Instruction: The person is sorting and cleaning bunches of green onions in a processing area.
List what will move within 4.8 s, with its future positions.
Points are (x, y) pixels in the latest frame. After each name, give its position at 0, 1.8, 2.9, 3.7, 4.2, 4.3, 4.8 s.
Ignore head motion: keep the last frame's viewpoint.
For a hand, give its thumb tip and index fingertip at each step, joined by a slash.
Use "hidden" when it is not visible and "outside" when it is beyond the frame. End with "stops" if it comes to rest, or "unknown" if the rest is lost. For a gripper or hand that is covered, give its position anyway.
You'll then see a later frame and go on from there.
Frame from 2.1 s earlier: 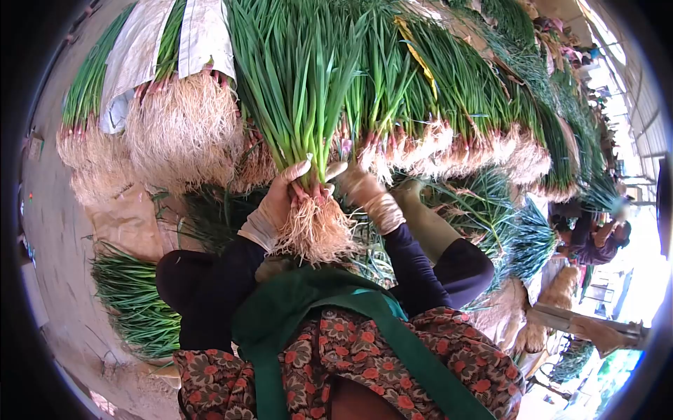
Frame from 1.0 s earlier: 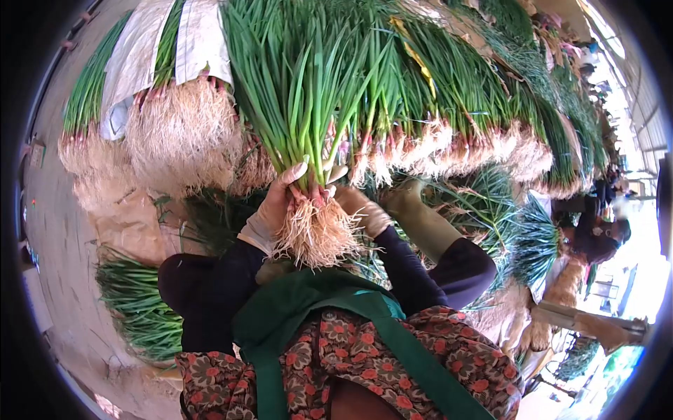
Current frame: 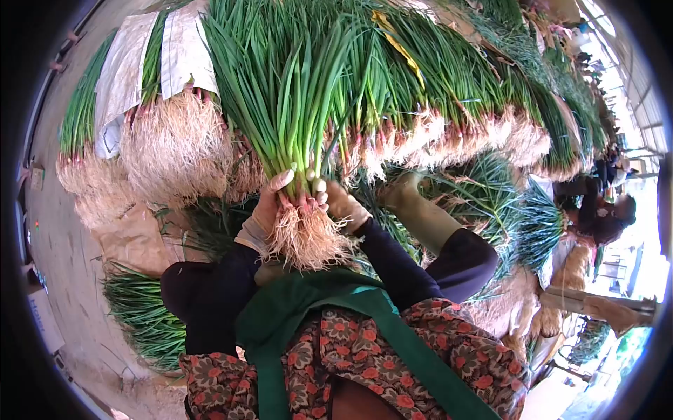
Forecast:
large bunch of green onions: (294, 136) (291, 156) (274, 158) (256, 172) (243, 137) (255, 142) (256, 167)
small handful of thin green onions: hidden hidden (355, 135) (362, 130) (158, 101) (104, 176) (128, 245)
left hand: (288, 169)/(317, 174) (268, 188)/(310, 189) (282, 202)/(298, 211) (264, 207)/(288, 210) (269, 241)/(273, 241) (261, 240)/(264, 231) (262, 203)/(290, 205)
right hand: (313, 185)/(309, 182) (308, 195)/(305, 199) (338, 182)/(330, 163) (352, 186)/(349, 177) (109, 243)/(109, 213) (108, 242)/(105, 220) (339, 167)/(336, 169)

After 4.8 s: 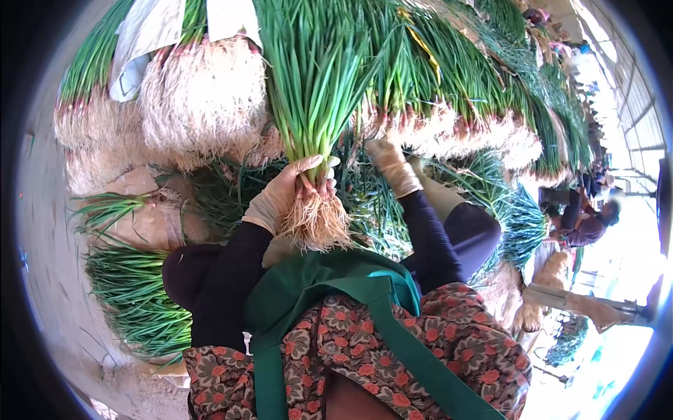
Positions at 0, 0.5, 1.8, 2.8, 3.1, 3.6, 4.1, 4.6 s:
large bunch of green onions: (310, 121) (344, 112) (366, 111) (354, 109) (362, 110) (359, 116) (355, 109) (360, 115)
left hand: (315, 156)/(336, 164) (353, 151)/(366, 158) (364, 140)/(382, 145) (354, 143)/(367, 157) (351, 138)/(375, 151) (340, 126)/(374, 124) (349, 132)/(365, 150) (349, 140)/(363, 156)
right hand: (371, 140)/(366, 143) (367, 179)/(362, 179) (406, 109)/(410, 103) (369, 186)/(361, 176) (397, 141)/(398, 139) (389, 149)/(384, 141) (377, 157)/(369, 151) (377, 139)/(370, 153)

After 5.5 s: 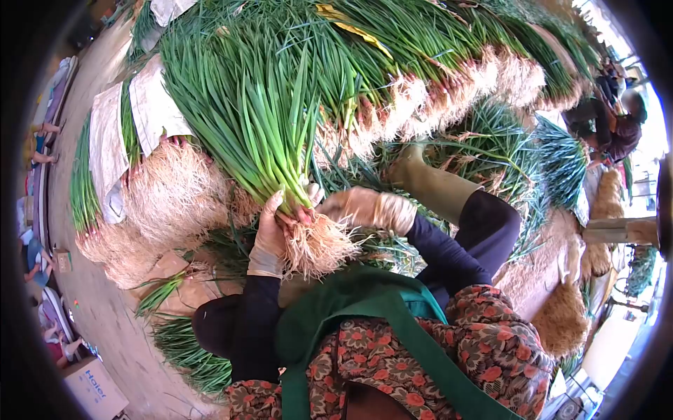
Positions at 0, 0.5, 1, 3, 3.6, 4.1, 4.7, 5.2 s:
large bunch of green onions: (271, 163) (269, 159) (272, 170) (277, 153) (281, 158) (274, 169) (290, 176) (293, 184)
left hand: (278, 189)/(304, 183) (265, 186)/(299, 172) (262, 200)/(288, 189) (286, 186)/(315, 180) (295, 191)/(320, 193) (275, 200)/(299, 204) (308, 212)/(326, 226) (287, 218)/(307, 217)
right hand: (332, 207)/(322, 198) (351, 108)/(353, 111) (308, 151)/(308, 165) (336, 173)/(329, 172) (327, 160)/(330, 163) (338, 192)/(328, 204) (326, 183)/(331, 175) (344, 146)/(341, 146)

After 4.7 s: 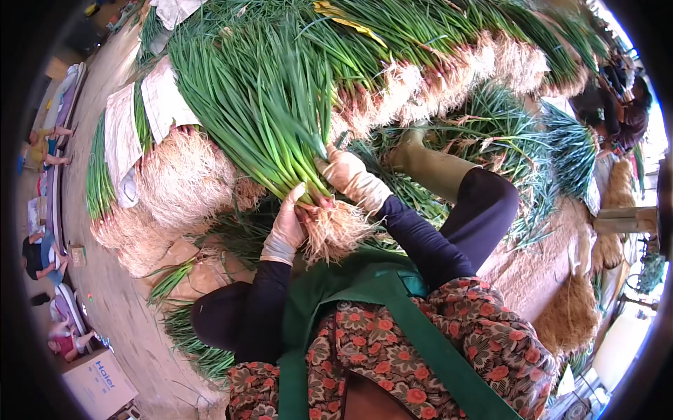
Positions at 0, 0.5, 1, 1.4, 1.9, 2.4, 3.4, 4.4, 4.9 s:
large bunch of green onions: (282, 152) (283, 158) (227, 169) (229, 158) (209, 188) (222, 203) (150, 236) (240, 357) hidden
left hand: (299, 185)/(316, 198) (277, 188)/(296, 189) (220, 206)/(240, 190) (229, 184)/(256, 156) (217, 213)/(221, 195) (220, 244)/(217, 223) (177, 246)/(185, 219) (241, 350)/(244, 345) (150, 309)/(142, 295)
right hand: (317, 160)/(323, 154) (333, 126)/(332, 126) (357, 154)/(350, 145) (310, 108)/(310, 95) (349, 177)/(348, 168) (262, 204)/(262, 208) (278, 242)/(270, 238) (344, 193)/(344, 182) (312, 217)/(307, 208)

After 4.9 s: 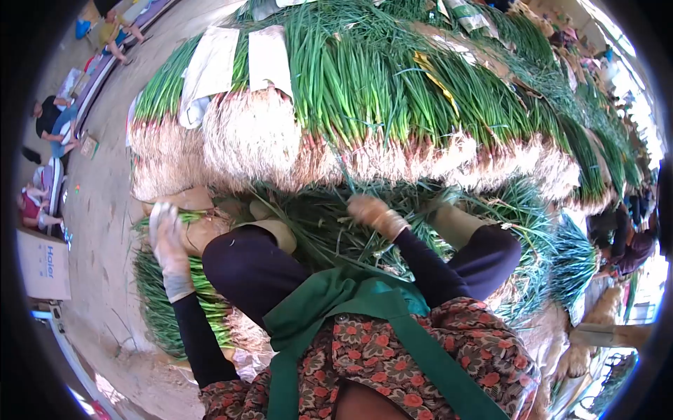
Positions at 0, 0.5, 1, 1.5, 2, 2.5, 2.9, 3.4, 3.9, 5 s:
armful of untrimmed green onions: (342, 110) (339, 107) (384, 84) (378, 102) stops
slim bunch of green onions: hidden hidden hidden hidden (334, 152) (337, 145) (313, 149) (331, 161) (288, 119) (318, 159)
left hand: (162, 220)/(159, 204) (318, 136)/(307, 135) (413, 142)/(411, 129) (350, 227)/(352, 223) (341, 170)/(344, 168) (331, 172)/(343, 176) (326, 171)/(331, 172) (348, 185)/(350, 190) (298, 145)/(310, 147) (333, 180)/(345, 187)
right hand: (350, 223)/(345, 215) (359, 163)/(359, 163) (436, 114)/(432, 110) (390, 180)/(389, 176) (347, 195)/(352, 187) (345, 196)/(343, 195) (342, 172)/(341, 168) (346, 179)/(353, 176) (329, 133)/(324, 129) (360, 180)/(358, 186)

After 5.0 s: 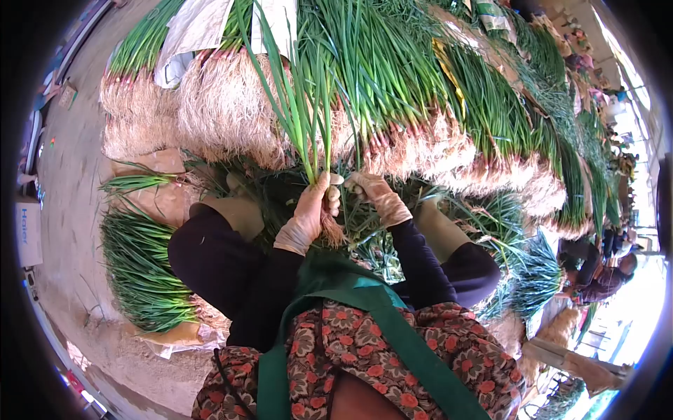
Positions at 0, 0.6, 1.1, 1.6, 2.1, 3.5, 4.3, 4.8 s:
slim bunch of green onions: (312, 147) (325, 148) (312, 143) (323, 147) (313, 148) (331, 143) (329, 145) (319, 146)
left hand: (326, 175)/(338, 183) (331, 179)/(340, 192) (333, 171)/(342, 165) (333, 168)/(339, 169) (324, 170)/(333, 168) (349, 184)/(344, 184) (344, 184)/(349, 183) (324, 173)/(328, 184)
right hand: (354, 176)/(350, 181) (336, 174)/(332, 181) (365, 124)/(381, 118) (351, 162)/(350, 159) (341, 169)/(336, 173) (368, 191)/(370, 195) (409, 131)/(397, 142) (389, 206)/(392, 201)

